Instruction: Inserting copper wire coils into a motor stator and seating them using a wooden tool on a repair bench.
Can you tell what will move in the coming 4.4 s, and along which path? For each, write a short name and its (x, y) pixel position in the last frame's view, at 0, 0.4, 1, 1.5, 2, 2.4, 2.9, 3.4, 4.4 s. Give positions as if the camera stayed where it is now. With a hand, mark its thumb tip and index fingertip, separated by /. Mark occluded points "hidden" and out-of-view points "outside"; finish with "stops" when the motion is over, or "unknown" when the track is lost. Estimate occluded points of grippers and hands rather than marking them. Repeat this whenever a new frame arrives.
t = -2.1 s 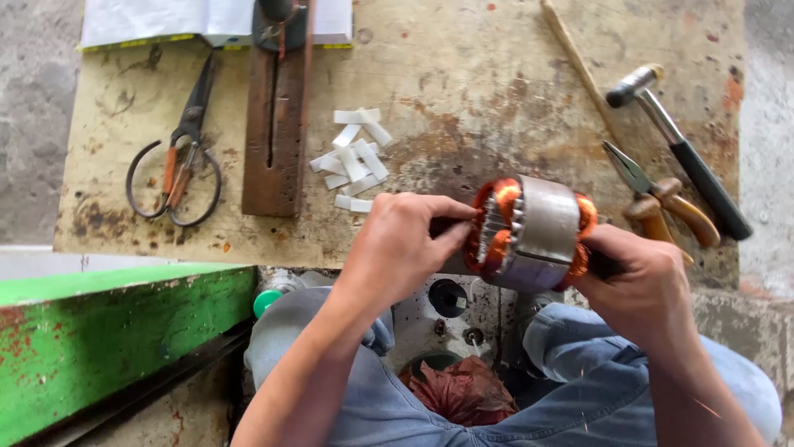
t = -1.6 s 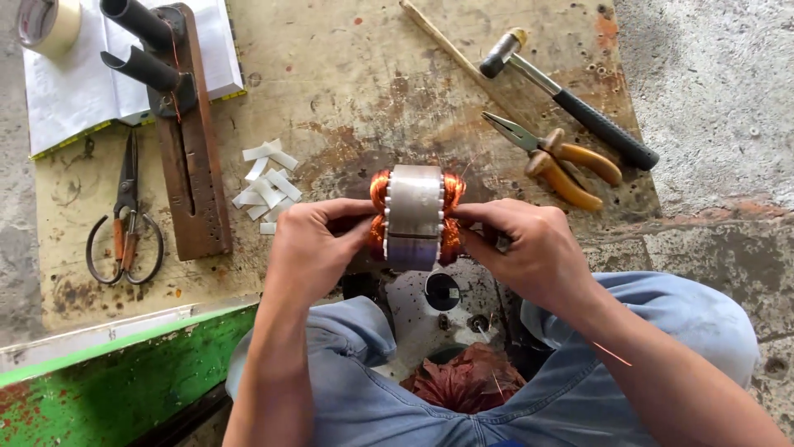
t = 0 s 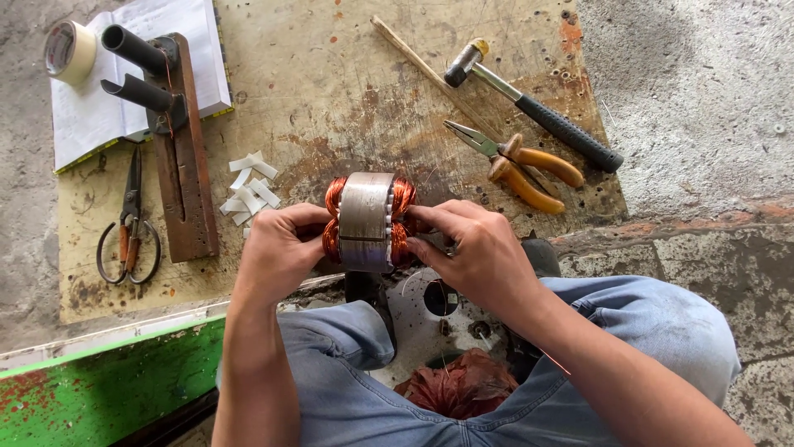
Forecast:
motor stator with copper windings: (368, 222) (369, 221) (371, 219) (374, 219) (372, 222) (358, 211) (351, 205) stops
wooden winding jig with two pipe pegs: (181, 148) (181, 148) (181, 148) (181, 148) (181, 148) (181, 148) (162, 129) (69, 220) (463, 263)
left hand: (350, 235)/(352, 223) (348, 235)/(351, 222) (346, 235)/(348, 219) (339, 225)/(341, 213) (302, 243)/(334, 217) (327, 258)/(314, 156) (213, 131)/(91, 109) (114, 255)/(143, 208) (477, 354)/(400, 253)
right hand: (414, 238)/(410, 211) (412, 240)/(408, 210) (411, 243)/(406, 210) (414, 241)/(406, 213) (463, 233)/(451, 220) (543, 212)/(529, 195) (459, 181)/(446, 173) (474, 221)/(461, 193) (469, 273)/(487, 286)

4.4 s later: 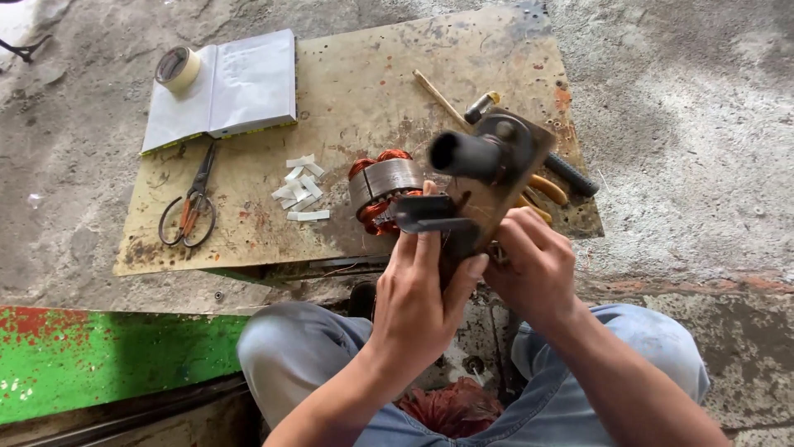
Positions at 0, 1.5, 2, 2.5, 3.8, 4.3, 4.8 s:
wooden winding jig with two pipe pegs: (471, 217) (395, 295) (367, 315) (406, 309) (410, 391) (403, 399) (410, 398)
left hand: (477, 261)/(431, 191) (377, 274)/(361, 257) (342, 298)/(325, 265) (390, 285)/(370, 246) (397, 389)/(403, 364) (392, 409)/(408, 372) (393, 406)/(416, 377)
right hand: (475, 230)/(487, 239) (441, 217)/(448, 224) (416, 136)/(431, 129) (465, 167)/(462, 156) (411, 415)/(420, 400) outside/(399, 427) (406, 428)/(412, 424)

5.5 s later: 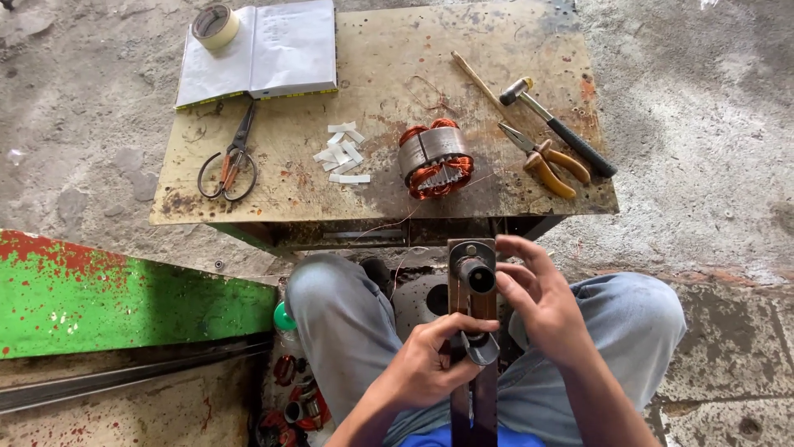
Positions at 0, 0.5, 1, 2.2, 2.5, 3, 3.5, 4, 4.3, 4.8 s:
wooden winding jig with two pipe pegs: (473, 345) (468, 343) (432, 309) (482, 314) (488, 313) (470, 286) (355, 288) (393, 328) (477, 310) (466, 300)
left hand: (484, 359)/(496, 329) (486, 353)/(489, 336) (408, 321)/(409, 296) (461, 332)/(466, 288) (470, 334)/(474, 290) (482, 297)/(384, 233) (291, 261)/(323, 219) (327, 293)/(409, 252) (448, 260)/(470, 241) (430, 244)/(463, 236)
right hand: (500, 280)/(498, 242) (501, 284)/(487, 243) (497, 340)/(490, 321) (503, 333)/(484, 302) (511, 322)/(479, 308) (501, 323)/(478, 297) (491, 275)/(497, 262) (423, 268)/(414, 265) (498, 260)/(490, 251) (528, 251)/(528, 244)

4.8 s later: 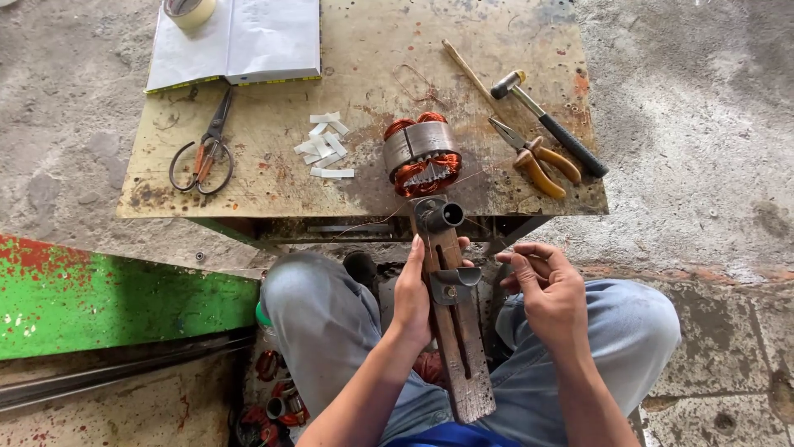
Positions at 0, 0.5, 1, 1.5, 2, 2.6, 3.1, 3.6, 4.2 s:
wooden winding jig with two pipe pegs: (452, 304) (450, 299) (444, 304) (444, 303) (449, 303) (444, 304) (443, 303) (447, 299) (440, 267)
long copper winding wire: (501, 260) (506, 318) (548, 287) (552, 284) (461, 316) (411, 240) (439, 239) (440, 234) hidden
left hand: (415, 246)/(450, 237) (413, 234)/(453, 233) (406, 239)/(452, 240) (408, 238)/(445, 223) (411, 234)/(454, 233) (412, 239)/(443, 237) (414, 238)/(438, 232) (413, 221)/(431, 213) (463, 277)/(427, 249)
right hand: (516, 256)/(517, 248) (508, 315)/(505, 313) (573, 260)/(570, 260) (586, 256)/(575, 256) (470, 321)/(468, 313) (410, 228)/(407, 234) (437, 238)/(433, 201) (435, 230)/(439, 204) (464, 267)/(450, 265)

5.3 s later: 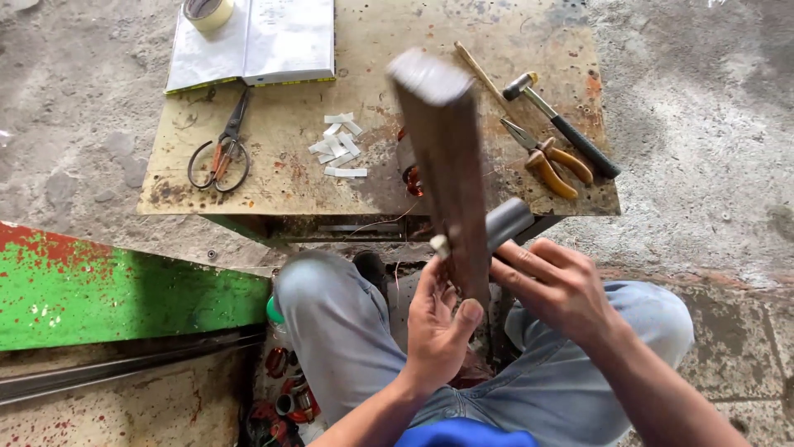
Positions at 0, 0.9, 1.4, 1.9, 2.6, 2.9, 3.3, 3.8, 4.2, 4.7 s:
wooden winding jig with two pipe pegs: (452, 192) (493, 163) (512, 157) (505, 166) (502, 158) (510, 160) (522, 154) (510, 166) (507, 148) (513, 154)
long copper winding wire: hidden (500, 233) (480, 268) (477, 255) (492, 255) (493, 251) (498, 261) (485, 260) stops
left hand: (474, 304)/(454, 249) (445, 276)/(454, 242) (454, 274)/(462, 247) (454, 263)/(448, 242) (455, 258)/(452, 240) (459, 260)/(458, 239) (454, 259)/(464, 243) (453, 262)/(452, 242) (439, 256)/(454, 244) (445, 257)/(453, 241)
right hand: (507, 274)/(487, 264) (520, 192)/(508, 187) (465, 293)/(453, 278) (460, 335)/(440, 337) (468, 356)/(457, 335) (481, 336)/(478, 320) (542, 224)/(504, 214) (536, 292)/(529, 281) (495, 289)/(444, 260) (545, 217)/(514, 204)

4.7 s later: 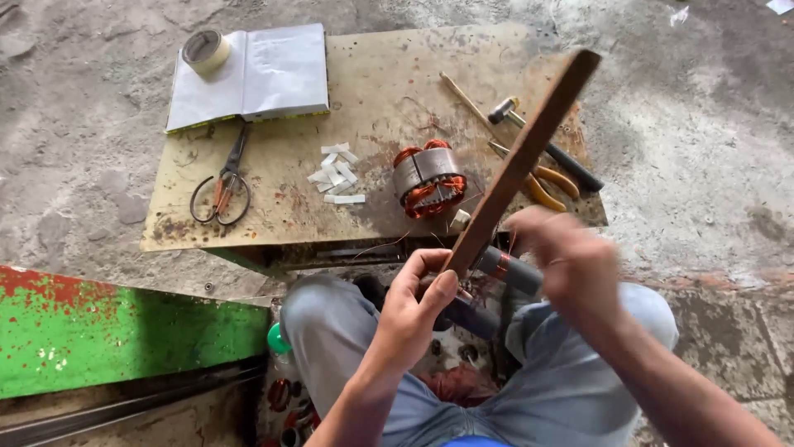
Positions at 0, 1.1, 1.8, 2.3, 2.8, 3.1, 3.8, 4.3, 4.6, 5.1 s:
wooden winding jig with two pipe pegs: (511, 178) (514, 174) (499, 165) (497, 172) (510, 182) (503, 176) (503, 179) (500, 167) (498, 178) (503, 174)
right hand: (543, 234)/(514, 223) (518, 271)/(517, 278) (449, 385)/(431, 379) (517, 289)/(501, 275) (519, 327)/(504, 313) (476, 367)/(455, 350) (550, 237)/(524, 245) (440, 389)/(431, 381) (449, 399)/(434, 394) (542, 217)/(526, 207)

